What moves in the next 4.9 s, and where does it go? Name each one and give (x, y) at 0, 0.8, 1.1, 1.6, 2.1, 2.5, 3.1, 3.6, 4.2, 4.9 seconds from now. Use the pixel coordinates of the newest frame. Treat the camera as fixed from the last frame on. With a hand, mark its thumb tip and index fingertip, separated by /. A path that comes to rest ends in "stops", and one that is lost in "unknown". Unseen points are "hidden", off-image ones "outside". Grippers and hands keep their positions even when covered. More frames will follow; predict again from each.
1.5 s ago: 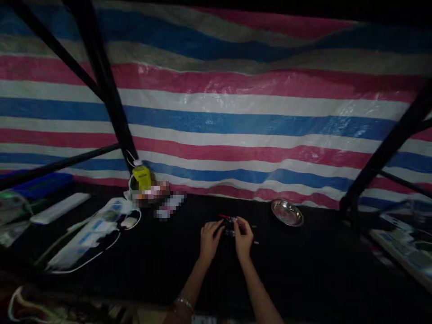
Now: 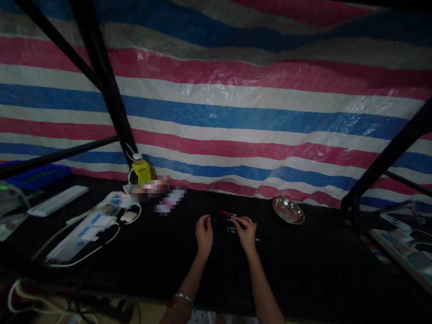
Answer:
left hand: (209, 219)/(210, 217) (210, 222)/(213, 219) (211, 223)/(216, 220) (212, 223)/(218, 221) (214, 222)/(217, 220) (229, 230)/(231, 226) (253, 261)/(254, 255) (248, 255)/(254, 248) (244, 246)/(251, 245) (246, 245)/(251, 247)
right hand: (234, 220)/(234, 218) (233, 224)/(233, 222) (235, 224)/(234, 223) (255, 220)/(252, 217) (257, 244)/(257, 237) (256, 240)/(257, 234) (254, 233)/(252, 234) (254, 235)/(253, 237) (260, 237)/(263, 235) (257, 237)/(259, 233)

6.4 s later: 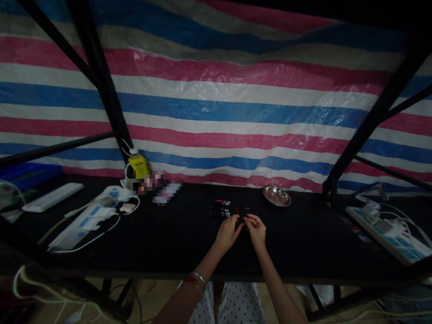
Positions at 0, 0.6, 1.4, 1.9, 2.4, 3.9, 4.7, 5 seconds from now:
small black pen plunger: (242, 219) (242, 201) (232, 203) (232, 204) hidden hidden hidden hidden
left hand: (241, 224)/(241, 218) (211, 198)/(212, 197) (216, 202)/(214, 201) (216, 204)/(214, 203) (218, 200)/(215, 199) (219, 197)/(218, 197) (216, 197)/(215, 197) (213, 200)/(213, 198)
right hand: (245, 218)/(247, 216) (242, 201)/(243, 199) (232, 203)/(232, 202) (231, 203)/(231, 203) (237, 199)/(239, 198) (232, 204)/(231, 197) (231, 204)/(229, 202) (232, 206)/(228, 206)

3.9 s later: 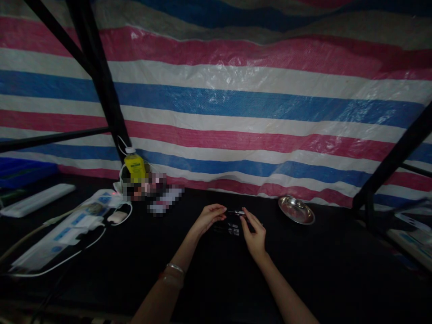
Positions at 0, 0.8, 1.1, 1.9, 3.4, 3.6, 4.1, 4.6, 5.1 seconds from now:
black pen: (234, 212) (230, 215) (227, 218) hidden (224, 219) hidden hidden hidden hidden
small red pen plunger: (249, 228) (249, 228) (249, 228) (249, 228) hidden (243, 214) (238, 213) (240, 214) (242, 213)
small gray pen part: hidden hidden hidden (258, 218) (253, 213) (250, 213) (242, 215) (242, 215) (245, 214)
left hand: (226, 209)/(226, 209) (223, 208)/(222, 207) (219, 211)/(219, 209) (245, 233)/(252, 223) (247, 233)/(252, 234) (239, 219)/(245, 214) (234, 215)/(241, 211) (236, 217)/(243, 213) (238, 217)/(244, 212)
right hand: (243, 220)/(242, 210) (241, 219)/(239, 215) (242, 221)/(238, 220) (259, 220)/(255, 216) (255, 212)/(254, 213) (252, 213)/(250, 214) (244, 216)/(242, 216) (243, 216)/(241, 216) (245, 214)/(245, 213)

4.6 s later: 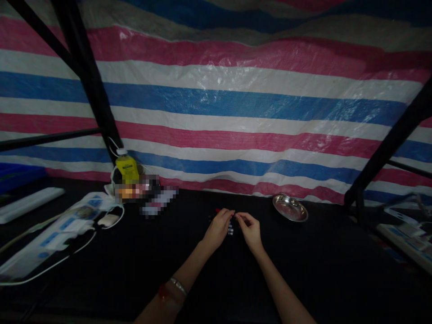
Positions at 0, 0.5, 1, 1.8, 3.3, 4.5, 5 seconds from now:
small red pen plunger: (234, 213) (237, 213) (236, 213) (235, 214) (234, 215) (244, 216) (244, 216)
left hand: (230, 217)/(237, 213) (232, 217)/(238, 212) (233, 218)/(238, 212) (231, 216)/(237, 211) (229, 217)/(236, 212) (221, 214)/(216, 198) (219, 214)/(216, 205)
right hand: (237, 215)/(235, 216) (239, 213)/(239, 213) (238, 214)/(237, 214) (238, 215)/(236, 214) (236, 217)/(233, 216) (241, 216)/(243, 212) (242, 216)/(244, 215)

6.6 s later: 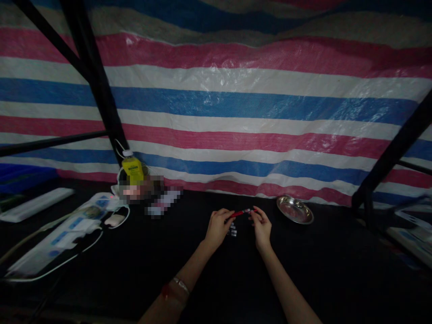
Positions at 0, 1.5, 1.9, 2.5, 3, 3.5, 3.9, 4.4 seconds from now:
red pen: (240, 212) (234, 214) (232, 213) (228, 212) (229, 217) stops
left hand: (234, 217)/(238, 212) (231, 217)/(233, 212) (225, 212)/(228, 210) (217, 210)/(220, 202) (214, 214)/(215, 207) (216, 215)/(214, 210) stops
right hand: (252, 211)/(254, 207) (244, 218)/(243, 211) (244, 217)/(242, 212) (239, 218)/(237, 216) (241, 219)/(239, 217) (245, 220)/(242, 218) (243, 220)/(240, 220) (242, 219)/(239, 217)

